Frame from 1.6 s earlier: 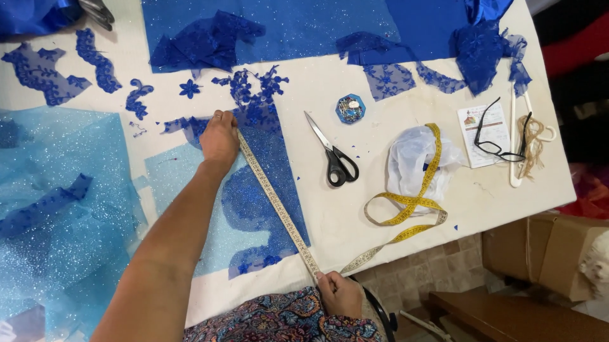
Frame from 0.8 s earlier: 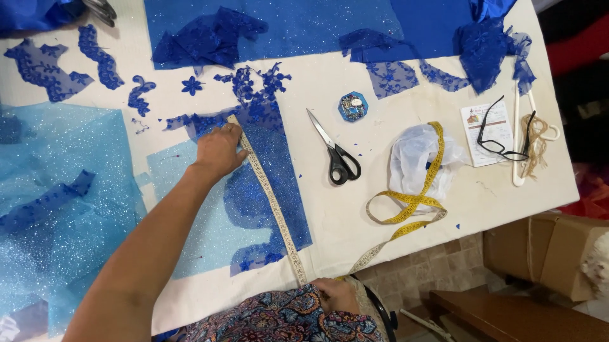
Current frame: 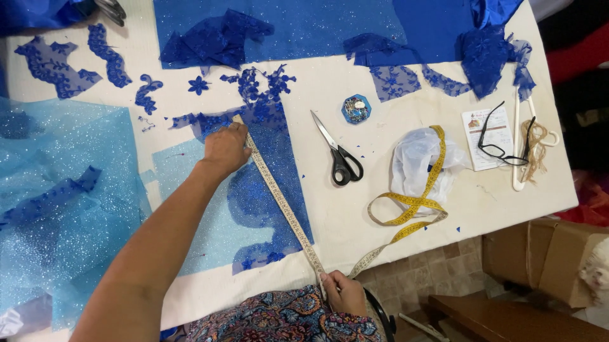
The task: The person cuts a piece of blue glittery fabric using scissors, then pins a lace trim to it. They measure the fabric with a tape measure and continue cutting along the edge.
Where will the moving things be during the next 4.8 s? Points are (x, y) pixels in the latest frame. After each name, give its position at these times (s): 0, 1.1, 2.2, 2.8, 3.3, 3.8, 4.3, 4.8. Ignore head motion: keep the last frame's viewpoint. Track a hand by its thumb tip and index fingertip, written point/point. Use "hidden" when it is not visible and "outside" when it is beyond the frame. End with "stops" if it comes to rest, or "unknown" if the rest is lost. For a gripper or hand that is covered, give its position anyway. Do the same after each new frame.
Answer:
yellow and white tape measure: (398, 236) (410, 212) stops
light blue glitter fabric piece with dark blue lace trim: (240, 197) (240, 197) (245, 199) (247, 199) (250, 192) (261, 111) (227, 194) (235, 217)
left hand: (249, 150)/(243, 135) (230, 131)/(235, 123) (284, 146)/(288, 145) (281, 140)/(287, 141) (272, 127)/(278, 128) (220, 35)/(235, 27) (187, 251)/(188, 245) (199, 279)/(203, 272)
right hand: (323, 275)/(329, 290) (438, 217)/(424, 217) (300, 240)/(312, 245) (305, 244)/(317, 250) (317, 233)/(318, 237) (348, 159)/(356, 152) (305, 241)/(305, 238) (310, 264)/(311, 260)

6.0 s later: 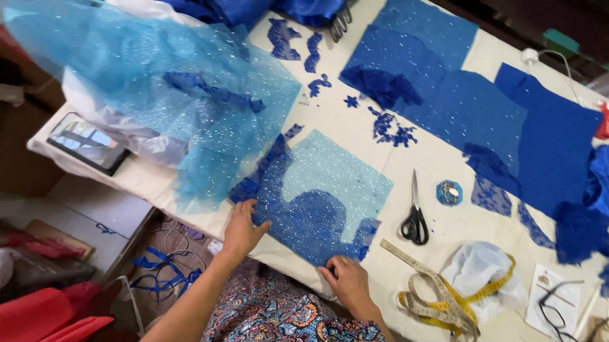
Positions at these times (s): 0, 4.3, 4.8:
left hand: (271, 222)/(256, 202) (120, 166)/(61, 156) (112, 161)/(61, 155)

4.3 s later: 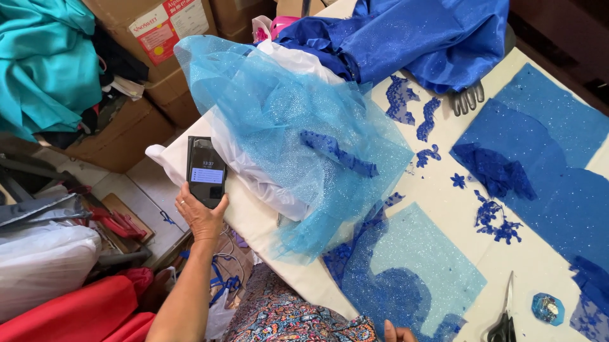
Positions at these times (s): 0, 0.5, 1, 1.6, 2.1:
black smartphone: (207, 171) (207, 170) (209, 169) (226, 175) hidden
left hand: (227, 199)/(185, 183) (225, 196)/(186, 183) (226, 189)/(188, 184) (216, 172)/(209, 190) outside/(395, 330)

